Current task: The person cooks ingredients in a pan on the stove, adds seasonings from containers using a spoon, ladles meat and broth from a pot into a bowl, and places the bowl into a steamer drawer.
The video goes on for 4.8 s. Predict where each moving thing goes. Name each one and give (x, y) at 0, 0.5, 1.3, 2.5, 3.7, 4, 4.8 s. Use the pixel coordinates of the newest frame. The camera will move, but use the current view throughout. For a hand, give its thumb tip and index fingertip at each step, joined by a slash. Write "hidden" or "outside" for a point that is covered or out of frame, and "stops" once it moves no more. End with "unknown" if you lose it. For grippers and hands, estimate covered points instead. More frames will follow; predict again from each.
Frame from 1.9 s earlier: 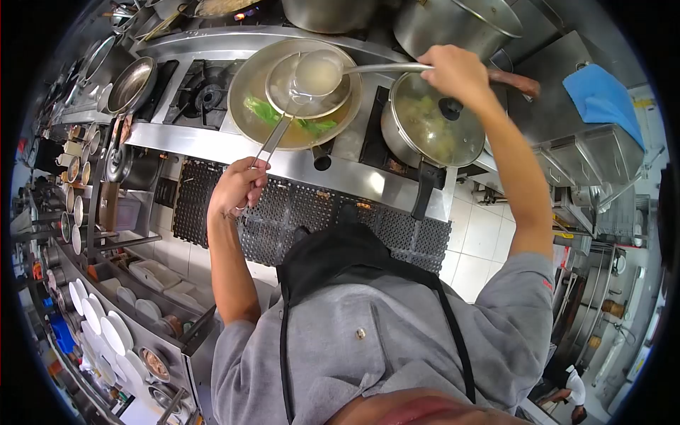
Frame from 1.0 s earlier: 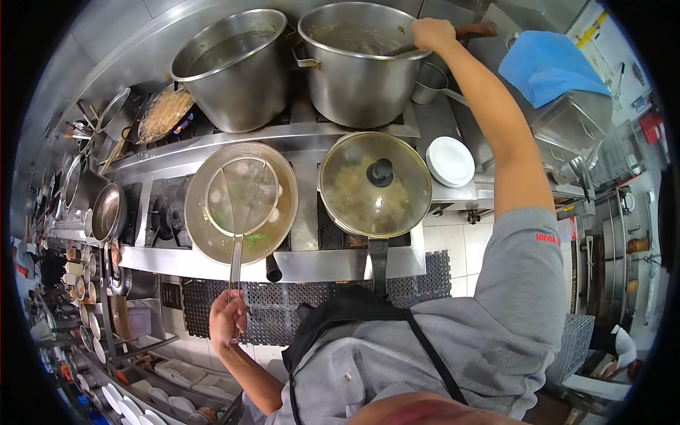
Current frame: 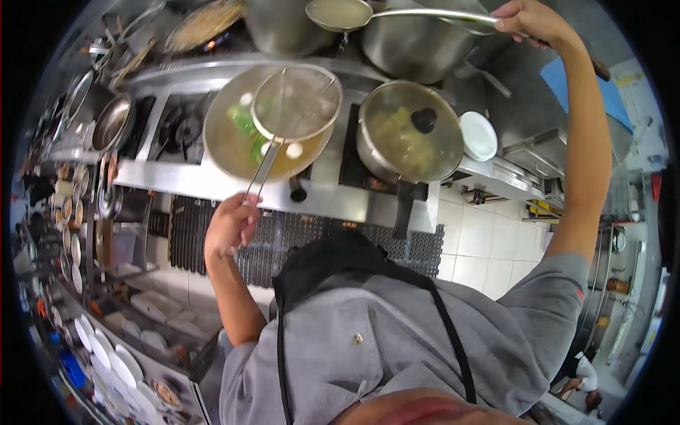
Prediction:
long steel ladle with wooden grip: (441, 14) (369, 55) (473, 25) (359, 82) (485, 20) outside (361, 62)
wire mesh strainer: (290, 117) (271, 131) (282, 112) (263, 126) (283, 116) (286, 110) (273, 123)
left hand: (253, 206)/(258, 203) (247, 208)/(251, 208) (257, 203)/(260, 200) (239, 202)/(244, 199) (256, 203)/(259, 201) (255, 196)/(258, 196) (243, 202)/(247, 198)
right hand: (500, 27)/(495, 24) (416, 64)/(399, 47) (484, 26)/(486, 24) (404, 81)/(396, 69) (507, 27)/(509, 28) (551, 15)/(552, 18) (403, 68)/(389, 54)

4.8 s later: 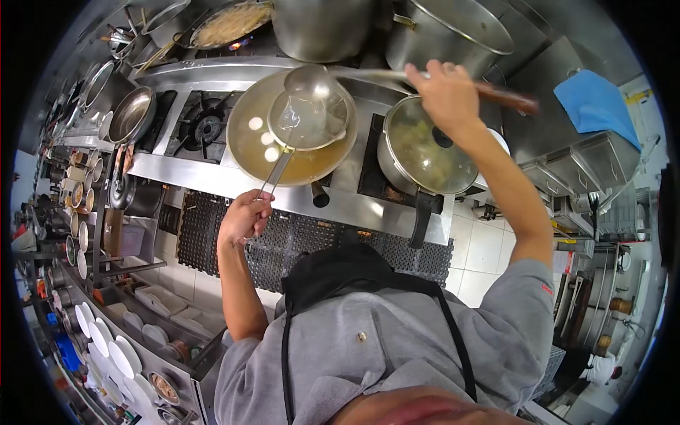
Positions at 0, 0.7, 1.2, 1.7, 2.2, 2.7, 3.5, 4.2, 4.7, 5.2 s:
long steel ladle with wooden grip: (393, 75) (488, 35) (521, 27) (457, 30) (389, 63) (507, 28) (518, 25) (420, 55) (438, 32) (508, 27)
wire mesh strainer: (303, 127) (314, 116) (313, 112) (307, 120) (295, 126) (313, 112) (305, 113) (300, 118) stops
left hand: (267, 202)/(271, 199) (284, 203)/(285, 200) (279, 196)/(281, 193) (269, 199)/(273, 197) (267, 202)/(270, 200) (280, 200)/(282, 199) (276, 197)/(278, 196) (268, 195)/(272, 192) (271, 200)/(274, 196) (276, 203)/(278, 202)
right hand: (432, 84)/(420, 69) (500, 34)/(500, 30) (548, 41)/(549, 44) (512, 47)/(506, 42) (437, 81)/(422, 63) (523, 35)/(524, 32) (540, 35)/(543, 38) (467, 61)/(462, 57) (480, 49)/(463, 31) (524, 32)/(526, 31)

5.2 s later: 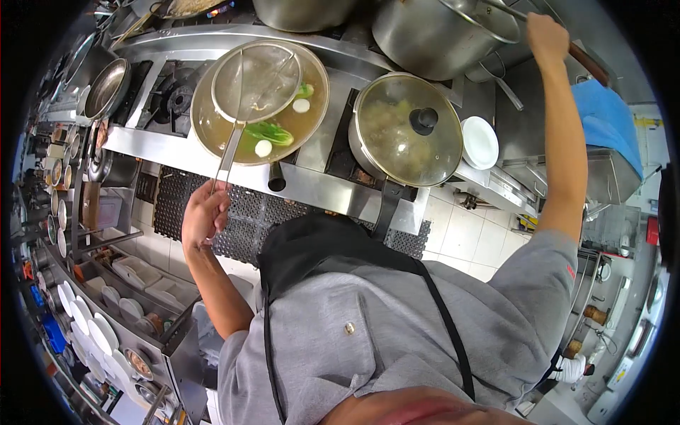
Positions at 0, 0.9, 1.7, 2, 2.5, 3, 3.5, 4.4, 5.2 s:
long steel ladle with wooden grip: (517, 14) (543, 8) (313, 78) (314, 86) (254, 104) (167, 155) (196, 261) (240, 237) (192, 119)
wire mesh strainer: (251, 96) (252, 103) (207, 125) (191, 125) (150, 143) (152, 269) (219, 393) (165, 282) (125, 0)
left hand: (224, 191)/(228, 188) (224, 197)/(227, 195) (184, 183)/(188, 182) (167, 183)/(174, 179) (134, 225)/(141, 221) (199, 337)/(201, 331) (274, 384)/(269, 384) (234, 327)/(235, 323) (111, 24)/(114, 23)
right hand: (535, 23)/(538, 23) (570, 24)/(570, 26) (349, 93)/(354, 75) (348, 147)/(360, 135) (269, 174)/(277, 171) (233, 198)/(239, 188) (265, 270)/(264, 259) (292, 289)/(287, 286) (166, 180)/(176, 168)

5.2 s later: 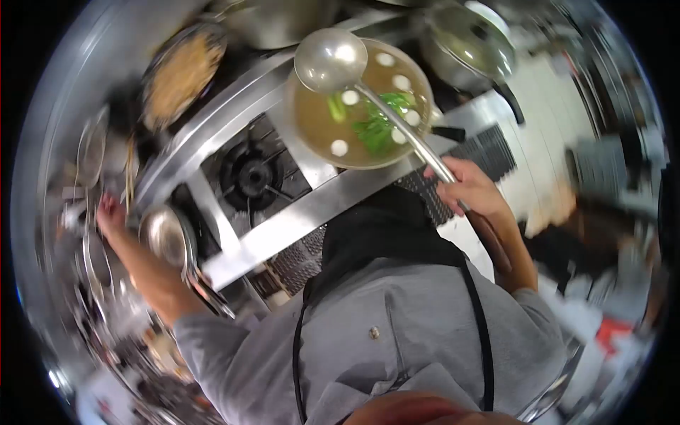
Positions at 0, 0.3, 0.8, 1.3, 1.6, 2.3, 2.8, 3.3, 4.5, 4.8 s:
long steel ladle with wooden grip: (404, 127) (439, 137) (518, 172) (545, 170) (542, 168) (534, 135) (513, 155) (510, 156) (278, 390) (242, 407)
wok pan of broth with greens and white balls: (361, 104) (361, 104) (360, 104) (350, 103) (353, 101) (361, 70) (361, 70) (361, 70) (361, 70) hidden
brass stove knob: hidden hidden hidden hidden hidden (357, 207) (356, 187) (358, 193) hidden hidden
left hand: (103, 196)/(105, 192) (96, 199)/(109, 183) (466, 149)/(462, 136) (459, 136)/(455, 130) (456, 146)/(454, 138) (359, 213)/(363, 212) (351, 190)/(358, 187) (349, 202)/(357, 195) (277, 385)/(277, 389) (243, 413)/(245, 412)
right hand: (440, 190)/(429, 177) (440, 192)/(443, 177) (508, 208)/(508, 194) (543, 202)/(539, 192) (541, 198)/(537, 185) (546, 175)/(542, 155) (533, 186)/(525, 167) (530, 188)/(521, 169) (178, 327)/(179, 325) (172, 315)/(173, 310)

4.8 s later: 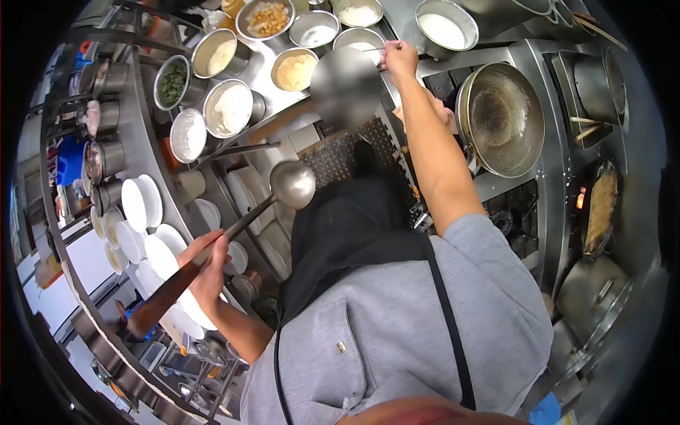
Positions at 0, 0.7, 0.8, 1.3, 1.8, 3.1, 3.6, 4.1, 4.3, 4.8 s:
long steel ladle with wooden grip: (236, 228) (257, 139) (257, 140) (266, 136) (264, 147) (267, 156) (265, 153) (265, 154) (265, 157) (262, 159)
small metal spoon: (371, 50) (373, 53) (374, 59) (389, 52) (380, 61) (371, 55) (380, 54) (365, 48) (366, 59) (330, 45)
left hand: (222, 237)/(221, 231) (211, 169)/(219, 160) (215, 166)/(223, 160) (220, 169)/(230, 160) (211, 191)/(222, 177) (223, 191)/(233, 181) (223, 188)/(231, 178) (221, 190)/(232, 179) (224, 195)/(233, 184) (222, 196)/(233, 183)
right hand: (383, 43)/(385, 44) (386, 50)/(385, 48) (389, 53)/(387, 53) (411, 50)/(406, 50) (399, 40)/(395, 40) (385, 51)/(382, 52) (404, 50)/(398, 52) (389, 46)/(384, 47) (389, 54)/(384, 56) (362, 36)/(356, 38)

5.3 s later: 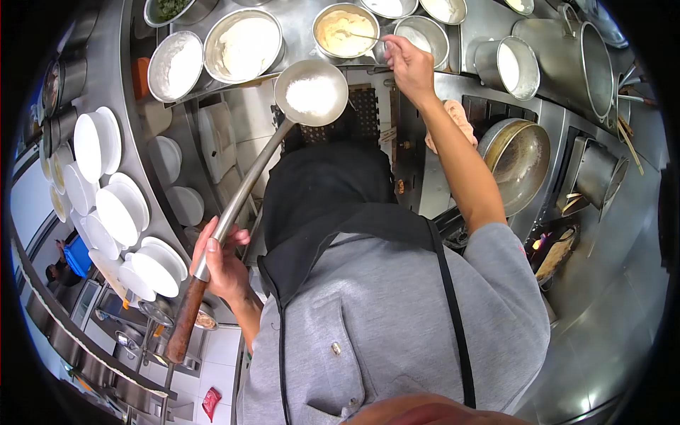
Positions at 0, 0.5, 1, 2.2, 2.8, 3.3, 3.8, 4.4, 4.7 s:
long steel ladle with wooden grip: (252, 176) (252, 177) (252, 181) (266, 128) (273, 97) (260, 106) (263, 116) (287, 90) (446, 234)
small metal spoon: (364, 36) (384, 47) (359, 36) (397, 8) outside (438, 15) (396, 8) hidden hidden
left hand: (209, 241)/(213, 217) (206, 237)/(212, 213) (208, 238)/(214, 215) (197, 208)/(206, 178) (197, 167)/(210, 141) (192, 172)/(204, 146) (195, 187)/(207, 161) (214, 148)/(226, 119) (385, 277)/(406, 221)
right hand: (387, 44)/(382, 42) (421, 48)/(412, 48) (385, 40)/(377, 37) (426, 12)/(418, 12) (437, 0)/outside (457, 22)/(449, 20) (423, 11)/(415, 11) (460, 27)/(482, 20) (436, 275)/(420, 255)

